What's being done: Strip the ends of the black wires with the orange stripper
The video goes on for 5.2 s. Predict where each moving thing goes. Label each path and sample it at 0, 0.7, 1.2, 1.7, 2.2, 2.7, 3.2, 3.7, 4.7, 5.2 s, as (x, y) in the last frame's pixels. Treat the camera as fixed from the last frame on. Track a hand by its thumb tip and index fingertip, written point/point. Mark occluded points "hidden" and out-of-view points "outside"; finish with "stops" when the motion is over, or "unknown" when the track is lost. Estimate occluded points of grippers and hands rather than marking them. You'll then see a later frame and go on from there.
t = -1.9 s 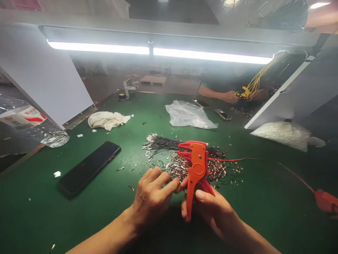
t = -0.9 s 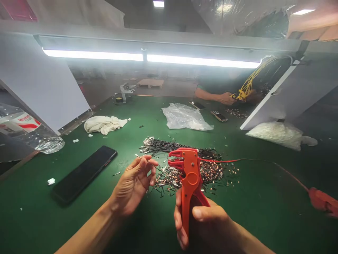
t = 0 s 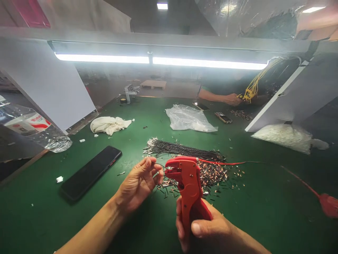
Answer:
orange wire stripper: (190, 188) (190, 188) (188, 189) (187, 191) (191, 190) (196, 184) (193, 188) (190, 192) stops
thin black wire: (158, 164) (159, 166) (159, 167) (159, 169) (160, 170) (152, 162) (163, 171) stops
left hand: (154, 161)/(154, 161) (155, 162)/(158, 163) (156, 163)/(158, 164) (157, 163)/(159, 166) (161, 165)/(162, 169) (159, 164)/(150, 157) (161, 172)/(167, 174) (163, 174)/(168, 182) (167, 173)/(164, 185) (166, 173)/(166, 179)
right hand: (195, 232)/(179, 214) (194, 231)/(179, 213) (192, 232)/(179, 216) (190, 231)/(181, 225) (187, 226)/(191, 226) (192, 209)/(193, 219) (193, 222)/(189, 233) (193, 232)/(186, 234) (191, 232)/(188, 235) (192, 226)/(194, 227)

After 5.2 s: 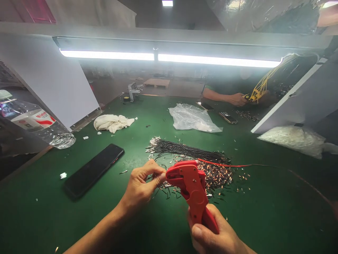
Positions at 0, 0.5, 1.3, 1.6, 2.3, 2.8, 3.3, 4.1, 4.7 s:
orange wire stripper: (196, 195) (198, 192) (193, 191) (195, 189) (183, 203) (181, 212) stops
thin black wire: (165, 174) (166, 172) (166, 169) (166, 170) (162, 167) (181, 188) (189, 195) (195, 195) (195, 196)
left hand: (169, 173)/(169, 180) (168, 173)/(170, 177) (163, 170)/(166, 174) (162, 173)/(167, 175) (160, 172)/(164, 173) (171, 186)/(181, 189) (179, 197)/(187, 196) (193, 206)/(194, 214) (190, 202)/(192, 208)
right hand: (196, 230)/(197, 231) (194, 221)/(197, 230) (199, 227)/(184, 232) (204, 226)/(180, 223) (197, 215)/(195, 197) (198, 198)/(192, 183) (199, 200)/(194, 202) (201, 196)/(200, 201) (204, 189)/(201, 193)

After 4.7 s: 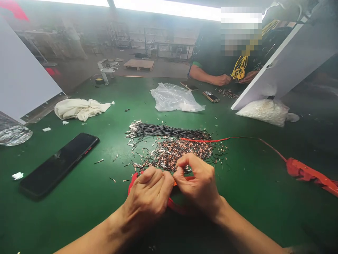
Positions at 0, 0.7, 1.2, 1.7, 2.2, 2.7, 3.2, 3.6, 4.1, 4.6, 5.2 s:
orange wire stripper: (171, 196) (158, 190) (175, 157) (169, 164) (165, 167) (169, 170) (169, 171) (174, 157) (175, 169) (172, 176) (179, 178)
thin black wire: (173, 174) (141, 158) (143, 159) (150, 162) (155, 175) (156, 175) (154, 174) (148, 160) (138, 152) (143, 155) (144, 156)
left hand: (167, 181)/(170, 186) (139, 159)/(141, 163) (140, 163)/(143, 163) (147, 169)/(151, 165) (153, 179)/(154, 177) (154, 186)/(158, 179) (155, 188)/(159, 180) (143, 165)/(148, 163) (134, 157)/(138, 155) (138, 160)/(143, 159) (140, 160)/(142, 157)
right hand: (182, 167)/(179, 171) (179, 205)/(171, 183) (195, 208)/(167, 175) (183, 188)/(163, 185) (173, 194)/(161, 188) (170, 194)/(165, 200) (169, 193)/(172, 201) (185, 184)/(168, 184) (188, 205)/(165, 198) (185, 215)/(163, 208) (185, 212)/(172, 215)

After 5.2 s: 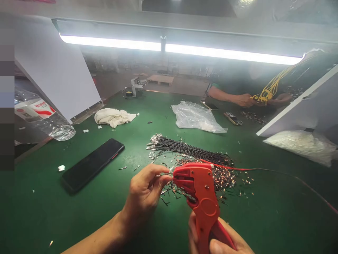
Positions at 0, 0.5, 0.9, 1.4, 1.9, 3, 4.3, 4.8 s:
orange wire stripper: (206, 205) (209, 192) (210, 193) (209, 189) (197, 199) (200, 195) (225, 174) (223, 175)
thin black wire: (172, 174) (172, 171) (165, 168) (167, 176) (173, 188) (184, 199) (165, 165) (175, 187)
left hand: (167, 176)/(170, 174) (169, 175)/(170, 175) (164, 170)/(165, 179) (164, 178)/(166, 186) (170, 186)/(171, 198) (177, 198)/(181, 208) (161, 166)/(165, 167) (178, 200)/(175, 196)
right hand: (213, 248)/(195, 246) (213, 221)/(204, 231) (220, 231)/(193, 219) (218, 228)/(191, 202) (203, 240)/(180, 213) (201, 222)/(191, 227) (220, 192)/(210, 187) (215, 190)/(209, 185)

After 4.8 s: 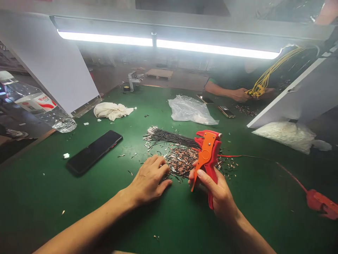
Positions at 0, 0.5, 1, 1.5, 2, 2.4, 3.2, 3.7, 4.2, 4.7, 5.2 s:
orange wire stripper: (206, 157) (196, 160) (194, 161) (183, 173) (182, 174) (181, 176) (184, 172) (201, 160) (199, 159) stops
thin black wire: (167, 170) (169, 171) (164, 169) (161, 160) (168, 168) (171, 169) (173, 173) (175, 169) (157, 143) hidden hidden
left hand: (170, 181)/(168, 177) (167, 175)/(168, 173) (160, 166)/(163, 171) (158, 162)/(162, 165) (165, 169)/(169, 174) (167, 168)/(170, 174) (170, 171)/(171, 180) (169, 174)/(176, 172) (157, 145)/(157, 144) (162, 140)/(163, 141) (161, 138)/(163, 142)
right hand: (198, 169)/(195, 166) (193, 178)/(186, 174) (191, 179)/(184, 175) (188, 203)/(171, 188) (182, 200)/(171, 187) (178, 198)/(171, 195) (179, 186)/(176, 195) (194, 174)/(187, 173) (192, 171)/(186, 170) (193, 167)/(188, 167) (194, 166)/(188, 166)

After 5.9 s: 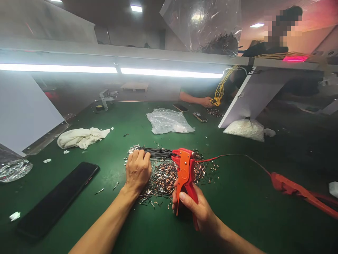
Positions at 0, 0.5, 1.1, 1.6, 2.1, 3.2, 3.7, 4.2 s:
orange wire stripper: (184, 174) (186, 175) (190, 170) (214, 160) (197, 167) (202, 166) (196, 170) (202, 166)
thin black wire: hidden hidden (141, 154) (143, 165) (126, 169) (176, 166) (177, 172) (169, 164)
left hand: (146, 158)/(149, 161) (149, 156)/(147, 161) (141, 154)/(140, 156) (143, 170)/(145, 170) (132, 174)/(134, 170) (181, 165)/(176, 173) (180, 170)/(174, 178) (169, 163)/(168, 164)
right hand: (180, 193)/(175, 188) (182, 192)/(175, 188) (185, 186)/(180, 181) (203, 173)/(199, 166) (191, 187)/(185, 182) (196, 190)/(188, 182) (194, 196)/(185, 186) (196, 203)/(188, 174)

